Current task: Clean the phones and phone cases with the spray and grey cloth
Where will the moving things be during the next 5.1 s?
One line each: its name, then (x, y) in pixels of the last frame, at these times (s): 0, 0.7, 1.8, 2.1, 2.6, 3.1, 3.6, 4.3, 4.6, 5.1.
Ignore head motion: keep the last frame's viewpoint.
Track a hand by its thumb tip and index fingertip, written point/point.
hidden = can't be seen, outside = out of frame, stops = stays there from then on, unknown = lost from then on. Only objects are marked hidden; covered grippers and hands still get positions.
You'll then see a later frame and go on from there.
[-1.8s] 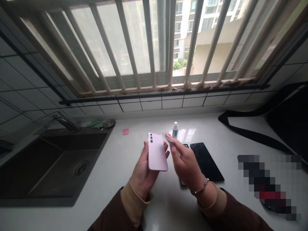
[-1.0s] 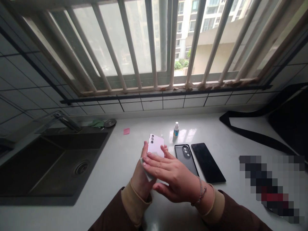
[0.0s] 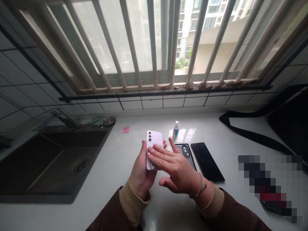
pink smartphone: (155, 150) (152, 150) (158, 155) (160, 159) (147, 149) (153, 151) (146, 156) (149, 161) (149, 161) (153, 159)
grey cleaning cloth: (151, 158) (147, 163) (160, 144) (162, 141) (146, 158) (170, 150) (172, 145) (170, 147) (173, 144) (179, 141)
left hand: (147, 141)/(161, 140) (147, 141)/(161, 142) (153, 142)/(161, 138) (157, 143)/(165, 138) (142, 141)/(155, 139) (153, 142)/(146, 138) (151, 151)/(142, 145) (154, 155)/(145, 151) (154, 155)/(146, 151) (158, 153)/(150, 148)
right hand: (159, 188)/(147, 155) (150, 205)/(141, 165) (161, 161)/(156, 140) (162, 156)/(160, 136) (150, 183)/(144, 163) (176, 145)/(169, 147) (179, 139)/(175, 147) (175, 141)/(174, 149) (179, 138)/(176, 145) (180, 141)/(181, 146)

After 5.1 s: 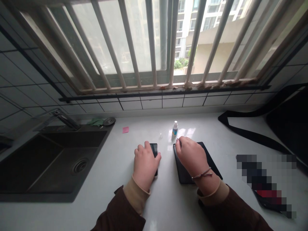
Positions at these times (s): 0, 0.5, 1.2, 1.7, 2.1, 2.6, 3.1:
pink smartphone: (152, 158) (155, 155) (156, 154) (153, 147) stops
grey cleaning cloth: (178, 141) (174, 145) (169, 150) (163, 153) (172, 143) (168, 139) (169, 139)
black-rimmed translucent phone case: (182, 166) (182, 166) (180, 164) (170, 159) (166, 160) (167, 164) (166, 163)
left hand: (156, 153)/(149, 147) (161, 148)/(153, 143) (160, 140)/(157, 137) (157, 138)/(169, 136) (158, 139)/(169, 138) (162, 142)/(173, 141) (162, 141)/(173, 143)
right hand: (179, 141)/(179, 146) (172, 150)/(173, 156) (171, 147)/(172, 155) (166, 147)/(162, 151) (178, 134)/(171, 138) (172, 142)/(165, 135) (172, 144)/(164, 136)

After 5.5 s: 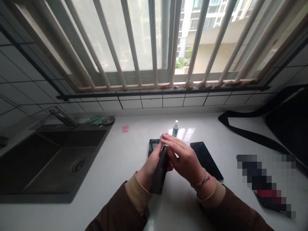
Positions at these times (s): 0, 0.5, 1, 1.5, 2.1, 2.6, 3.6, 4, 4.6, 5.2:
grey cleaning cloth: (163, 141) (164, 143) (157, 152) (160, 151) (161, 145) (161, 149) (161, 156) (156, 152) (170, 139) (155, 161)
black-rimmed translucent phone case: hidden (168, 168) (162, 159) (165, 161) (167, 165) (163, 161) (155, 153) (157, 156) (155, 153) (144, 149)
right hand: (169, 150)/(159, 141) (169, 146)/(161, 137) (162, 156)/(152, 151) (163, 154)/(154, 149) (165, 149)/(158, 143) (164, 151)/(161, 148) (167, 150)/(166, 150) (163, 155)/(156, 152) (174, 143)/(168, 140) (161, 161)/(153, 161)

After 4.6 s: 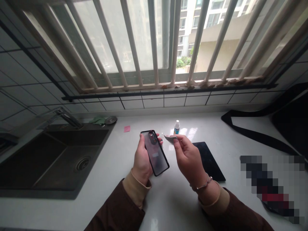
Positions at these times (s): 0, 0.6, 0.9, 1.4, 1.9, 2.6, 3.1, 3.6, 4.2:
grey cleaning cloth: (170, 139) (154, 160) (171, 142) (162, 142) (155, 162) (172, 137) (168, 135) (172, 140) (161, 145)
black-rimmed translucent phone case: (155, 153) (144, 149) (154, 151) (155, 152) (147, 149) (165, 156) (165, 159) (162, 151) (159, 153)
left hand: (142, 135)/(156, 134) (129, 136)/(144, 132) (140, 134)/(153, 133) (144, 135)/(156, 134) (133, 135)/(147, 133) (153, 136)/(161, 135) (158, 138)/(162, 140) (149, 135)/(159, 133) (149, 136)/(161, 134)
right hand: (173, 142)/(168, 140) (160, 160)/(152, 160) (174, 137)/(169, 135) (165, 150)/(158, 141) (160, 164)/(152, 163) (174, 139)/(170, 135) (171, 143)/(167, 133) (175, 138)/(175, 133) (166, 150)/(157, 143)

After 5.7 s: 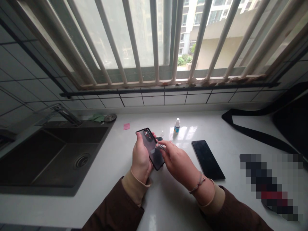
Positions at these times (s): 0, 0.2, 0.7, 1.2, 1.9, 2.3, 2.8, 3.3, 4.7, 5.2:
grey cleaning cloth: (160, 147) (159, 150) (158, 155) (166, 152) (170, 138) (171, 138) (174, 138) (175, 140) (154, 152) (166, 136)
black-rimmed translucent phone case: (151, 149) (144, 145) (141, 145) (145, 145) (163, 170) (161, 164) (162, 166) (163, 169) hidden (157, 164)
left hand: (137, 132)/(152, 134) (128, 132)/(144, 131) (125, 134)/(140, 130) (130, 132)/(144, 130) (168, 142)/(168, 152) (165, 138)/(169, 146) (166, 138)/(170, 145) (169, 139)/(172, 147) unknown
right hand: (163, 150)/(157, 144) (163, 151)/(158, 146) (161, 154)/(156, 151) (169, 141)/(165, 140) (176, 134)/(168, 135) (176, 136)/(167, 134) (187, 136)/(171, 133) (184, 138)/(170, 134) (164, 160)/(152, 151) (172, 146)/(163, 134)

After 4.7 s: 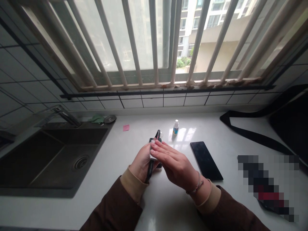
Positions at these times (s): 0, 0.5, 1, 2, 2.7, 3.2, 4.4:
grey cleaning cloth: (153, 153) (165, 137) (151, 155) (158, 153) (172, 140) (174, 134) (170, 136)
black-rimmed translucent phone case: hidden (156, 166) (149, 146) (132, 142) (155, 141) (167, 149) (164, 153)
right hand: (163, 161)/(150, 152) (170, 147)/(162, 135) (161, 166)/(148, 157) (159, 149)/(152, 149) (175, 135)/(172, 134) (180, 139)/(173, 131) (177, 145)/(169, 135)

